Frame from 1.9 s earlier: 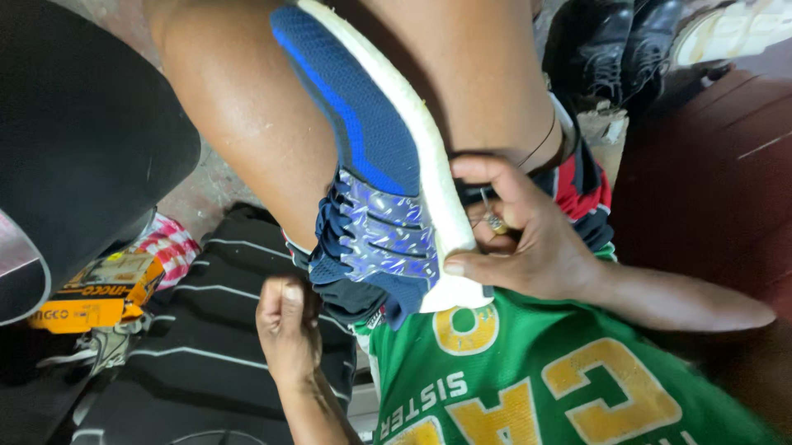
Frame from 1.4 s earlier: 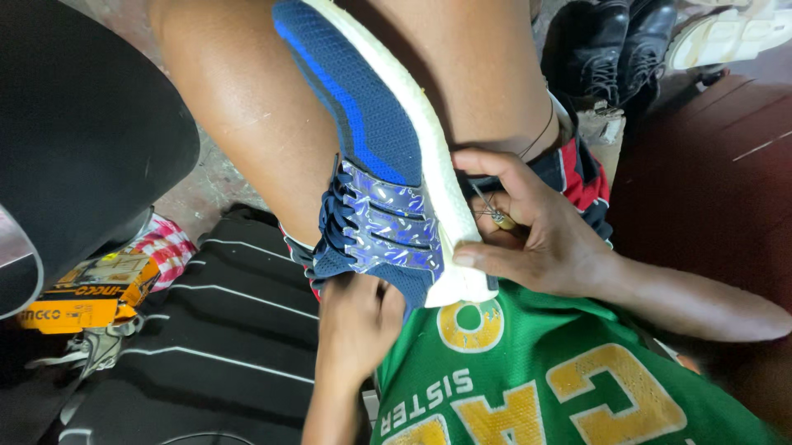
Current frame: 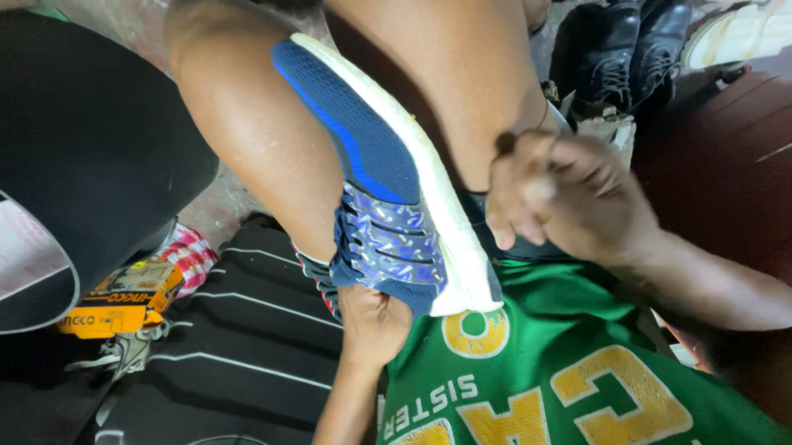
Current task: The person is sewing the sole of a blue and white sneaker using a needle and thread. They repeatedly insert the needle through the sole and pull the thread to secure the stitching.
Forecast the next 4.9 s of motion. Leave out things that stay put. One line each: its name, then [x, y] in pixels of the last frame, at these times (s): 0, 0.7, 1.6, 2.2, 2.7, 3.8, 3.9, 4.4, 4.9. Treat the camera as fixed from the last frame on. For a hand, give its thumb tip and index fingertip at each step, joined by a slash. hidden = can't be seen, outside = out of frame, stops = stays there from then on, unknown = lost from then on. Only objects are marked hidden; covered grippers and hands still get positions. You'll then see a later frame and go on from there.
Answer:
blue and white sneaker: [391, 195] [402, 191] [372, 198] [380, 190] [397, 195] [404, 189] [405, 190] [414, 190] [414, 183]
stitching awl needle: hidden [537, 134] [419, 291] [437, 258] [467, 229] [478, 219] [482, 221] [476, 226] [457, 230]
left hand: [412, 265]/[417, 258] [443, 304]/[414, 266] [360, 304]/[372, 228] [384, 292]/[382, 233] [433, 277]/[426, 246] [414, 262]/[426, 245] [421, 259]/[427, 239] [433, 275]/[429, 250] [435, 269]/[426, 240]
right hand: [530, 184]/[528, 209] [509, 166]/[528, 206] [487, 295]/[433, 277] [510, 275]/[451, 248] [516, 227]/[476, 214] [524, 216]/[491, 215] [516, 223]/[494, 216] [502, 231]/[495, 224] [469, 228]/[455, 223]

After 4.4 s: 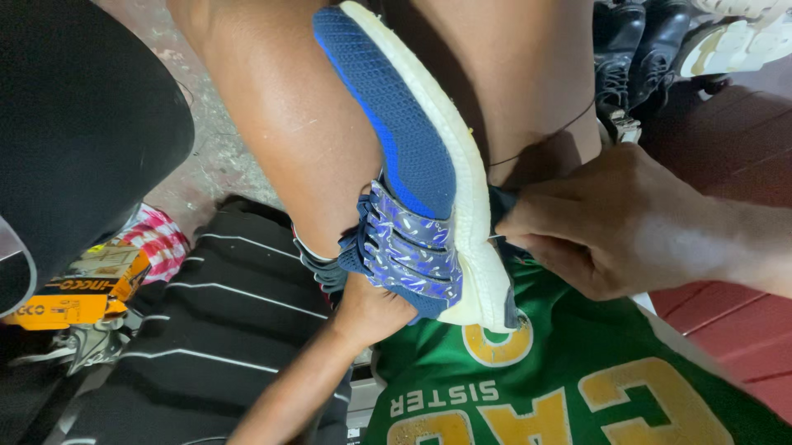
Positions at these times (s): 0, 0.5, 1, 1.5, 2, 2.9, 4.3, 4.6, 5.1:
blue and white sneaker: [426, 192] [428, 184] [432, 178] [581, 129] [494, 155] [409, 192] [418, 192] [418, 197] [407, 196]
left hand: [440, 281]/[438, 255] [443, 276]/[437, 244] [431, 263]/[432, 247] [297, 311]/[290, 268] [432, 369]/[429, 361] [386, 263]/[405, 269] [411, 261]/[420, 258] [419, 258]/[423, 249] [399, 265]/[408, 267]
right hand: [524, 243]/[518, 236] [495, 239]/[482, 233] [522, 237]/[520, 228] [575, 150]/[545, 153] [557, 169]/[531, 170] [517, 232]/[497, 229] [508, 252]/[516, 225] [492, 250]/[547, 212] [567, 193]/[633, 177]

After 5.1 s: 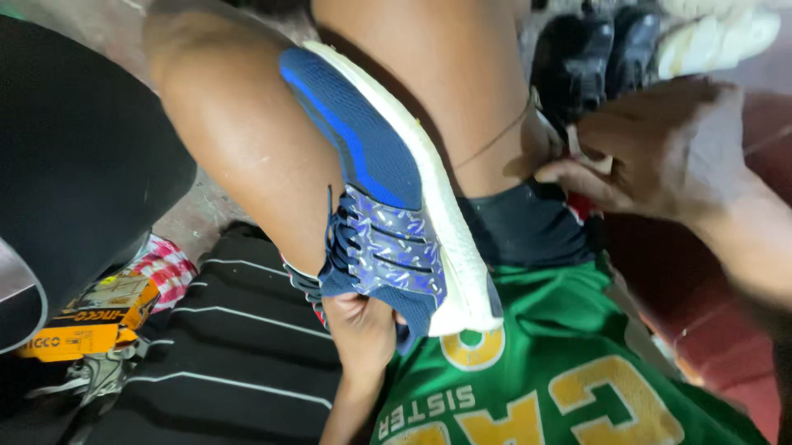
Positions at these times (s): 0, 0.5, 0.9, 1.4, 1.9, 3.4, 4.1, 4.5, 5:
stitching awl needle: hidden [557, 195] [554, 232] [495, 235] [553, 228] [532, 228] [502, 231] [501, 234] [494, 234]
black sewing thread: [493, 142] [500, 137] [545, 131] [524, 139] [541, 140] [591, 141] [545, 159] [551, 162] [540, 155]
left hand: [390, 270]/[398, 271] [481, 298]/[458, 277] [458, 256]/[448, 235] [367, 276]/[338, 227] [387, 263]/[369, 220] [436, 309]/[450, 289] [397, 281]/[400, 276] [374, 295]/[382, 283] [311, 302]/[309, 315]
right hand: [536, 188]/[599, 168] [525, 217]/[599, 190] [524, 274]/[508, 228] [471, 256]/[478, 248] [531, 270]/[526, 261] [531, 241]/[496, 207] [464, 288]/[457, 195] [460, 287]/[454, 187] [447, 280]/[439, 186]

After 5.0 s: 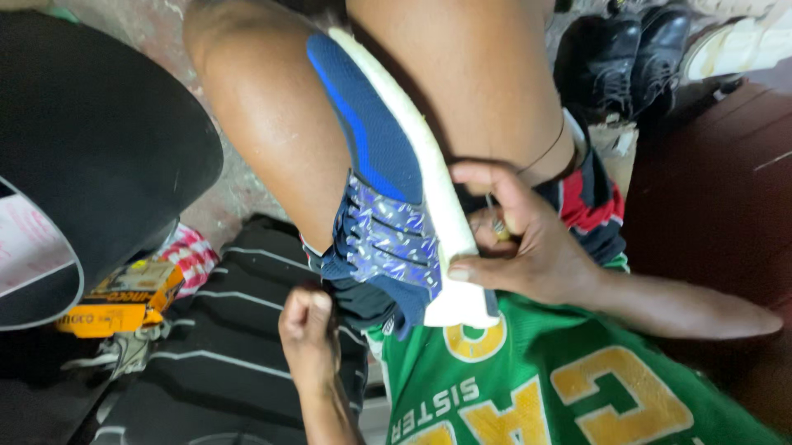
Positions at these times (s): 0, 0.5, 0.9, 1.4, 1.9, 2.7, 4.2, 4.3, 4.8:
blue and white sneaker: [398, 195] [396, 186] [392, 194] [390, 201] [403, 197] [405, 187] [385, 206] [383, 205] [389, 190]
stitching awl needle: [499, 226] [499, 219] [508, 202] [522, 176] [539, 145] [542, 123] [432, 262] [439, 256] [461, 205]
black sewing thread: [547, 148] [548, 142] [512, 121] stops
left hand: [320, 292]/[318, 305] [400, 272]/[401, 265] [394, 261]/[405, 261] [399, 281]/[394, 260] [425, 263]/[425, 254] [444, 285]/[432, 259] [385, 298]/[384, 241] [391, 294]/[379, 238] [428, 266]/[420, 245]
right hand: [452, 271]/[446, 179] [459, 267]/[451, 165] [537, 278]/[524, 174] [522, 228]/[537, 228] [524, 185]/[531, 212] [541, 140]/[537, 192] [503, 275]/[449, 254] [509, 274]/[455, 242] [509, 209]/[471, 194]

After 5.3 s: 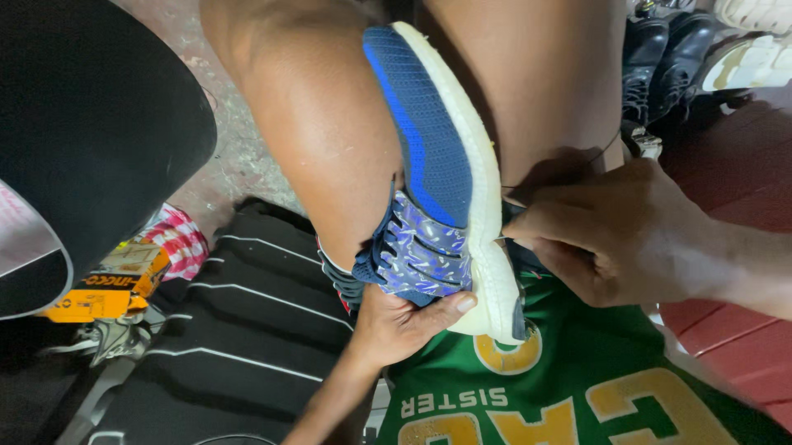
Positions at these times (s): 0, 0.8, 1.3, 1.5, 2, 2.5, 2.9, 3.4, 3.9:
blue and white sneaker: [443, 204] [456, 207] [446, 203] [465, 199] [494, 203] [463, 201] [442, 211] stops
black sewing thread: [594, 158] [594, 158] [594, 158] [594, 158] [594, 158] [594, 158] [594, 158] [610, 175] [607, 175]
left hand: [469, 299]/[462, 278] [474, 299]/[461, 267] [460, 314]/[449, 280] [367, 318]/[379, 317] [356, 332]/[361, 331] [378, 364]/[373, 363] [407, 269]/[427, 281] [441, 263]/[441, 252] [434, 262]/[429, 244]
right hand: [540, 238]/[515, 232] [509, 242]/[509, 234] [535, 245]/[526, 237] [547, 236]/[535, 235] [568, 225]/[555, 220] [541, 229]/[528, 225] [539, 244]/[518, 233] [532, 259]/[515, 242] [539, 253]/[515, 244]

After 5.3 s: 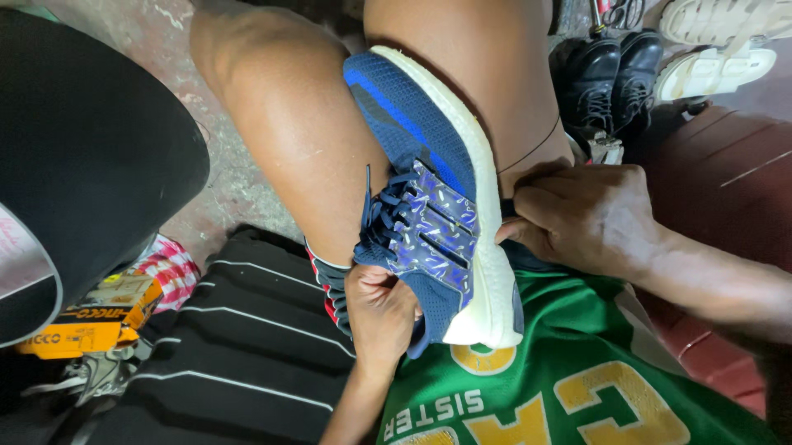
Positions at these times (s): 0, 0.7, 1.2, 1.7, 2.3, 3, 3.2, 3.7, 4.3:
blue and white sneaker: [439, 210] [422, 205] [430, 212] [420, 215] [423, 201] [441, 205] [441, 205] [434, 188] [437, 185]
stitching awl needle: hidden hidden hidden hidden hidden [497, 249] [520, 250] [538, 246] hidden
black sewing thread: [532, 151] [522, 147] [534, 155] [524, 159] [546, 152] [639, 136] [639, 140] [663, 158] [592, 134]
left hand: [422, 263]/[428, 270] [416, 262]/[423, 266] [423, 268]/[428, 262] [393, 276]/[398, 271] [554, 255]/[535, 231] [435, 246]/[417, 213] [418, 244]/[405, 194] [532, 279]/[527, 176] [542, 274]/[503, 155]
right hand: [494, 230]/[533, 209] [519, 242]/[494, 220] [495, 245]/[534, 215] [554, 192]/[595, 177] [550, 237]/[608, 212] [491, 251]/[491, 225] [505, 266]/[509, 257] [528, 268]/[517, 249] [587, 209]/[580, 190]

